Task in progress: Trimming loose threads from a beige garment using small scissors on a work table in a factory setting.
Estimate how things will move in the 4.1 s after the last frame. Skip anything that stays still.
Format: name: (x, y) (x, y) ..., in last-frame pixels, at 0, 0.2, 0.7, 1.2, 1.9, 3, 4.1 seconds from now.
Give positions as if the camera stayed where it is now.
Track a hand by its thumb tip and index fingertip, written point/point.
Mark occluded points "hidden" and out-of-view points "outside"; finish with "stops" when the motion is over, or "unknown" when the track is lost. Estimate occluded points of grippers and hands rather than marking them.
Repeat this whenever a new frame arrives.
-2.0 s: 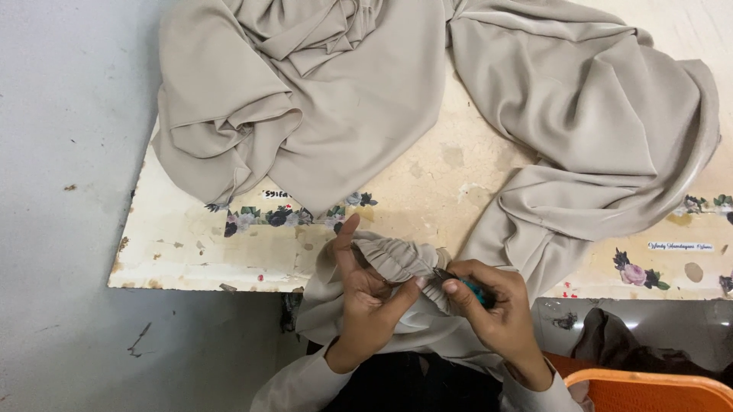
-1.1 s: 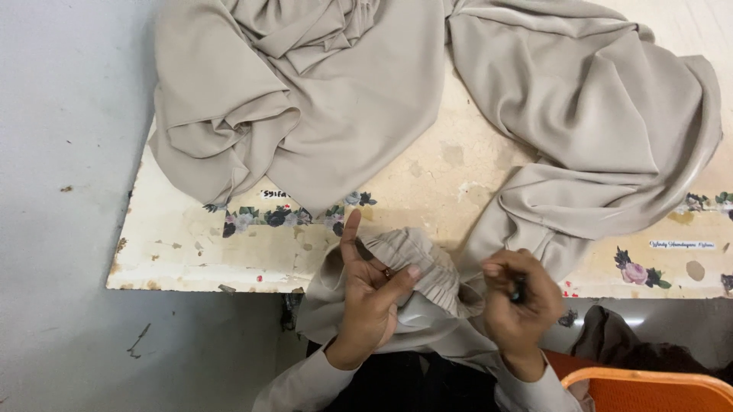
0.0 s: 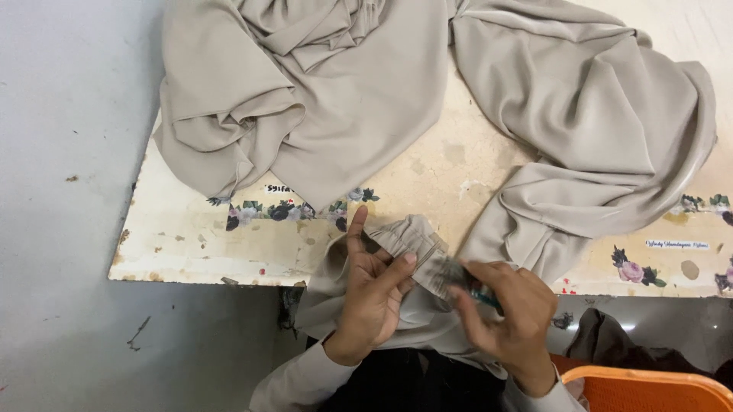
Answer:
small teal and black thread snips: (475, 288) (445, 313) (460, 286) (465, 289) (498, 283) (484, 274) (507, 285)
left hand: (410, 255)/(365, 206) (413, 256)/(372, 207) (414, 249)/(370, 201) (416, 254)/(373, 201) (428, 265)/(383, 206) (424, 266)/(379, 205) (425, 263)/(349, 203)
right hand: (446, 283)/(458, 267) (434, 301)/(435, 275) (453, 292)/(466, 271) (455, 291)/(464, 273) (464, 284)/(483, 249) (465, 268)/(479, 261) (462, 292)/(502, 261)

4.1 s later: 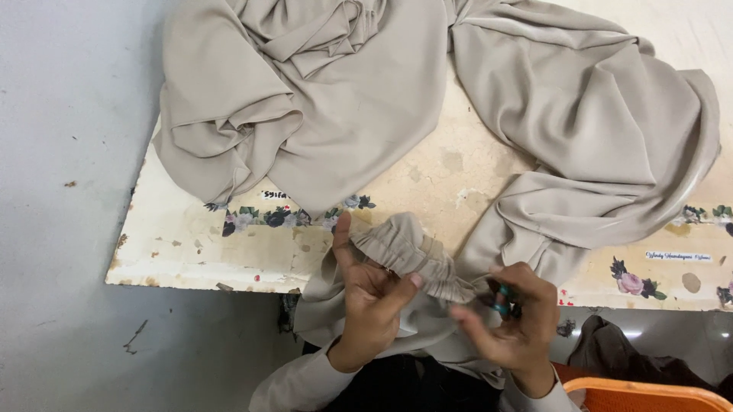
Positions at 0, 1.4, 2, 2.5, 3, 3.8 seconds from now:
beige garment with elastic waistband: (426, 292) (450, 304) (466, 297) (472, 312) (459, 315) (457, 323)
small teal and black thread snips: (500, 300) (568, 288) (538, 264) (520, 276) (507, 283) (493, 306)
left hand: (417, 276)/(342, 214) (411, 249)/(416, 279) (440, 248)/(445, 259) (457, 260)/(463, 265) (452, 284)/(450, 272) (443, 305)/(440, 312)
right hand: (455, 306)/(496, 274) (538, 280)/(545, 254) (522, 264)/(524, 244) (501, 283)/(505, 260) (486, 283)/(486, 266) (475, 309)/(480, 290)

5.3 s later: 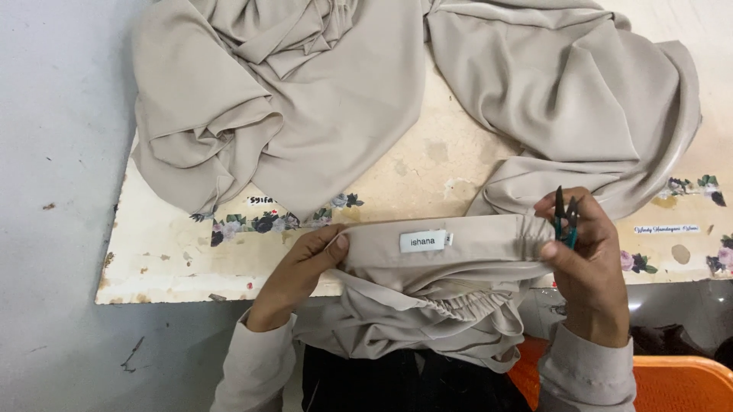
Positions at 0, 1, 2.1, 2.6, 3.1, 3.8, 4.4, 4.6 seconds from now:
beige garment with elastic waistband: (435, 286) (432, 295) (416, 290) (416, 304) stops
small teal and black thread snips: (565, 221) (485, 264) (476, 279) (456, 285) (450, 281) (447, 283) (450, 289) (450, 291)
left hand: (346, 235)/(354, 248) (398, 248)/(386, 246) (404, 245)/(387, 249) (430, 277)/(402, 247) (432, 283)/(434, 256) (396, 253)/(414, 250) (396, 252)/(419, 254) (402, 259)/(419, 252)
right hand: (540, 245)/(544, 211) (462, 269)/(473, 249) (460, 282)/(474, 269) (446, 286)/(459, 272) (447, 286)/(459, 271) (442, 290)/(456, 272) (444, 298)/(464, 281) (443, 298)/(467, 284)

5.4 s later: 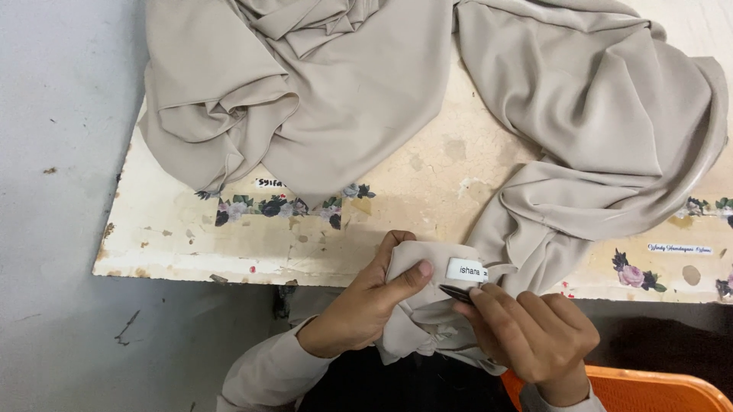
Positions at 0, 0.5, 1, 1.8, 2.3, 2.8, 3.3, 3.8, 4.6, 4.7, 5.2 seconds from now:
beige garment with elastic waistband: (429, 307) (434, 314) (431, 317) (450, 324) (444, 320) (445, 323) (450, 328) (449, 319) (444, 316) (442, 309) (440, 305)
small teal and black thread snips: (462, 295) (460, 301) (451, 302) (514, 341) (515, 304) (488, 302) (501, 311) (505, 279) (493, 291) (511, 288) (541, 315)
left hand: (424, 262)/(418, 250) (436, 273)/(426, 263) (432, 274)/(427, 260) (454, 308)/(421, 244) (452, 301)/(417, 238) (450, 300)/(417, 235) (457, 311)/(428, 235) (450, 292)/(426, 228) (449, 287)/(423, 225) (443, 275)/(418, 222) (433, 259)/(427, 224)
right hand: (454, 303)/(477, 288) (454, 311)/(476, 295) (446, 312)/(467, 300) (481, 300)/(479, 288) (490, 292)/(496, 274) (468, 307)/(483, 289) (495, 294)/(472, 289) (469, 292)/(494, 256) (472, 294)/(484, 277) (474, 305)/(499, 274) (499, 331)/(511, 270)

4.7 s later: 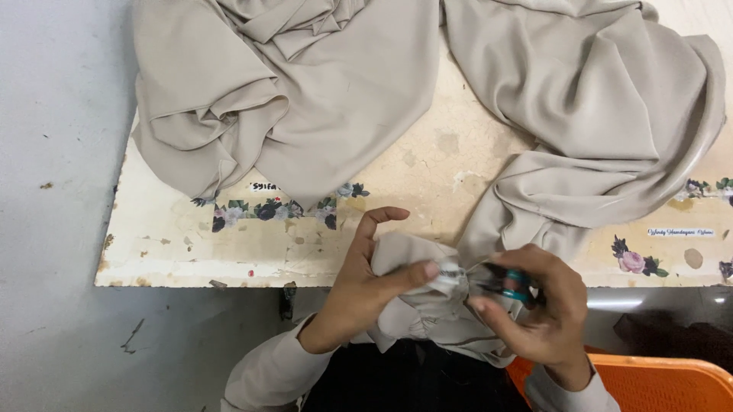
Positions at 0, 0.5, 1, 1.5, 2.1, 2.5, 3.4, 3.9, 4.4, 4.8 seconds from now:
beige garment with elastic waistband: (435, 307) (433, 302) (459, 291) (437, 274) (437, 289) (436, 291) (404, 266) (435, 303) (454, 294) (450, 288)
small teal and black thread snips: (504, 283) (533, 309) (618, 214) (540, 223) (577, 244) (577, 246) (401, 394) (536, 230) (521, 229) (623, 282)
left hand: (435, 273)/(410, 220) (424, 256)/(418, 222) (379, 269)/(387, 266) (364, 245)/(372, 200) (331, 262)/(339, 222) (358, 264)/(364, 231) (434, 278)/(441, 277) (414, 278)/(423, 273) (433, 281)/(423, 272) (426, 265)/(417, 257)
right hand: (468, 300)/(492, 269) (492, 326)/(502, 264) (577, 207)/(579, 208) (509, 210)/(518, 204) (543, 234)/(540, 249) (547, 233)/(545, 257) (359, 381)/(370, 330) (499, 230)/(499, 225) (498, 221)/(507, 220) (588, 242)/(567, 255)

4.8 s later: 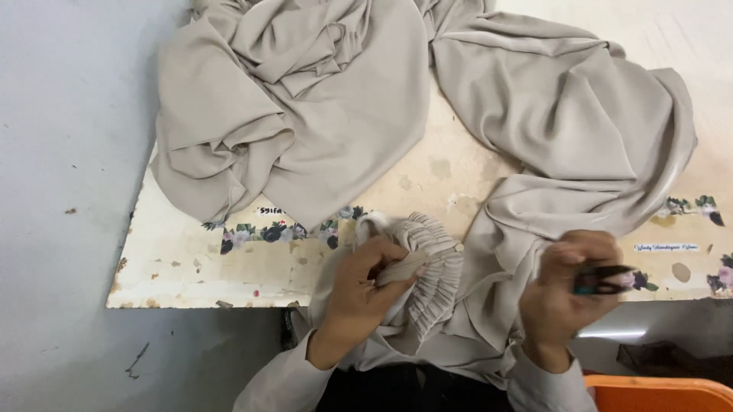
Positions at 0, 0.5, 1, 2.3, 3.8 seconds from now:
beige garment with elastic waistband: (441, 292) (435, 290) (433, 292) (471, 281) (445, 313)
small teal and black thread snips: (598, 280) (492, 266) (535, 263) (622, 228) (482, 301)
left hand: (418, 271)/(409, 264) (421, 286)/(413, 271) (423, 283)/(418, 267) (415, 316)/(404, 317) (419, 306)/(440, 292)
right hand: (564, 245)/(548, 259) (455, 269)/(456, 265) (494, 249)/(485, 259) (589, 204)/(579, 199) (473, 306)/(485, 293)

